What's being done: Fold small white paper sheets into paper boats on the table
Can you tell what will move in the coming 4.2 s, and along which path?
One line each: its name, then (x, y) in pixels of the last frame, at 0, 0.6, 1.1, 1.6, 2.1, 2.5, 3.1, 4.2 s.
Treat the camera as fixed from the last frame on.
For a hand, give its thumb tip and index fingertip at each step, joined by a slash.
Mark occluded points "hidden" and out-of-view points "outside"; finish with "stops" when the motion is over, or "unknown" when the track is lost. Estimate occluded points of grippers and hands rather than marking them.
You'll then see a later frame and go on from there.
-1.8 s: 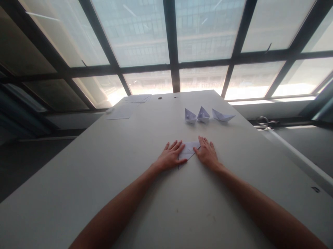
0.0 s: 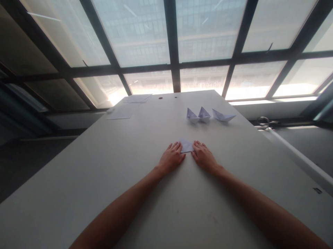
left hand: (185, 154)/(184, 146) (183, 151)/(182, 145) (184, 153)/(182, 149) (177, 151)/(183, 143) (177, 151)/(181, 142) (178, 147)/(180, 139) (179, 156)/(185, 145) (186, 154)/(185, 144)
right hand: (193, 152)/(192, 144) (192, 154)/(189, 147) (192, 151)/(189, 149) (192, 154)/(187, 150) (197, 147)/(197, 134) (193, 152)/(192, 151) (196, 150)/(189, 147) (193, 152)/(189, 143)

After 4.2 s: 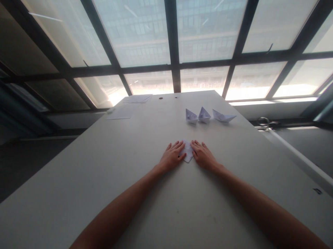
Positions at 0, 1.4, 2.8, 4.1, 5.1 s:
left hand: (186, 154)/(185, 144) (185, 155)/(186, 145) (183, 150)/(185, 150) (187, 157)/(190, 146) (190, 163)/(188, 145)
right hand: (193, 152)/(189, 143) (188, 158)/(185, 146) (199, 150)/(192, 145) (189, 156)/(186, 145) (198, 149)/(195, 141)

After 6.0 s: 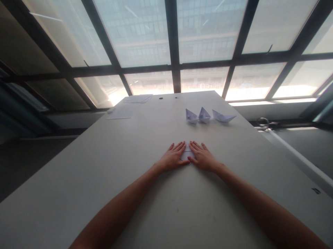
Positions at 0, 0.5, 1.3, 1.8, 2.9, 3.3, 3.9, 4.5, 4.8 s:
left hand: (190, 162)/(188, 144) (190, 163)/(188, 144) (189, 163)/(188, 144) (188, 154)/(187, 144) (188, 159)/(187, 145) (186, 155)/(175, 144) (188, 157)/(187, 145) (186, 154)/(186, 145) (186, 154)/(186, 147)
right hand: (189, 158)/(188, 144) (188, 160)/(187, 145) (189, 158)/(187, 146) (191, 151)/(189, 151) (188, 158)/(185, 147) (188, 158)/(188, 147) (190, 156)/(191, 144) (190, 153)/(190, 147) (190, 153)/(190, 148)

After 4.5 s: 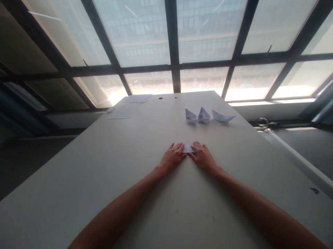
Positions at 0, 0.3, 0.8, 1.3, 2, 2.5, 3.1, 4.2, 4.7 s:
left hand: (186, 154)/(186, 145) (185, 154)/(186, 148) (183, 147)/(185, 143) (181, 147)/(185, 143) (184, 151)/(187, 145) (187, 156)/(188, 145) (191, 159)/(188, 145) stops

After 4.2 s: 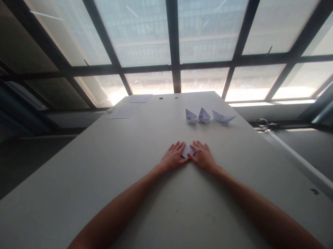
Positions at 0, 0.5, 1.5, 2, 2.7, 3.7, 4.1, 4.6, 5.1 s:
white folded paper boat: (188, 151) (188, 151) (190, 153) (188, 158) (188, 161) (186, 144) (187, 143) (184, 146) (184, 151)
left hand: (190, 158)/(186, 144) (190, 159)/(188, 145) (190, 162)/(190, 144) (189, 150)/(185, 156) (188, 151)/(185, 159) (171, 138)/(172, 141) (172, 138)/(172, 139) (180, 143)/(178, 138) (184, 147)/(183, 141)
right hand: (189, 154)/(190, 145) (189, 154)/(189, 145) (190, 153)/(191, 147) (188, 152)/(191, 155) (189, 151)/(193, 157) (201, 139)/(200, 142) (203, 138)/(201, 141) (194, 144)/(198, 138) (187, 152)/(192, 157)

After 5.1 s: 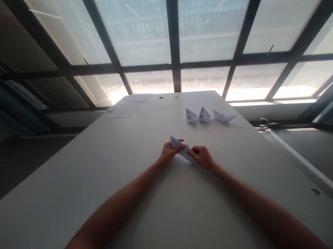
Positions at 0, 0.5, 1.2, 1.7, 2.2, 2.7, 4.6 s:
white folded paper boat: (184, 150) (186, 151) (187, 150) (184, 145) (181, 144) (179, 145) (183, 148)
left hand: (184, 146)/(183, 141) (188, 150)/(188, 148) (181, 142)/(185, 145) (182, 143)/(183, 143) (179, 142)/(181, 141) (178, 140)/(178, 140) (186, 149)/(187, 144)
right hand: (187, 151)/(192, 157) (187, 151)/(192, 157) (188, 150)/(193, 155) (184, 157)/(186, 162) (186, 154)/(186, 159) (186, 154)/(187, 160) (190, 147)/(192, 155)

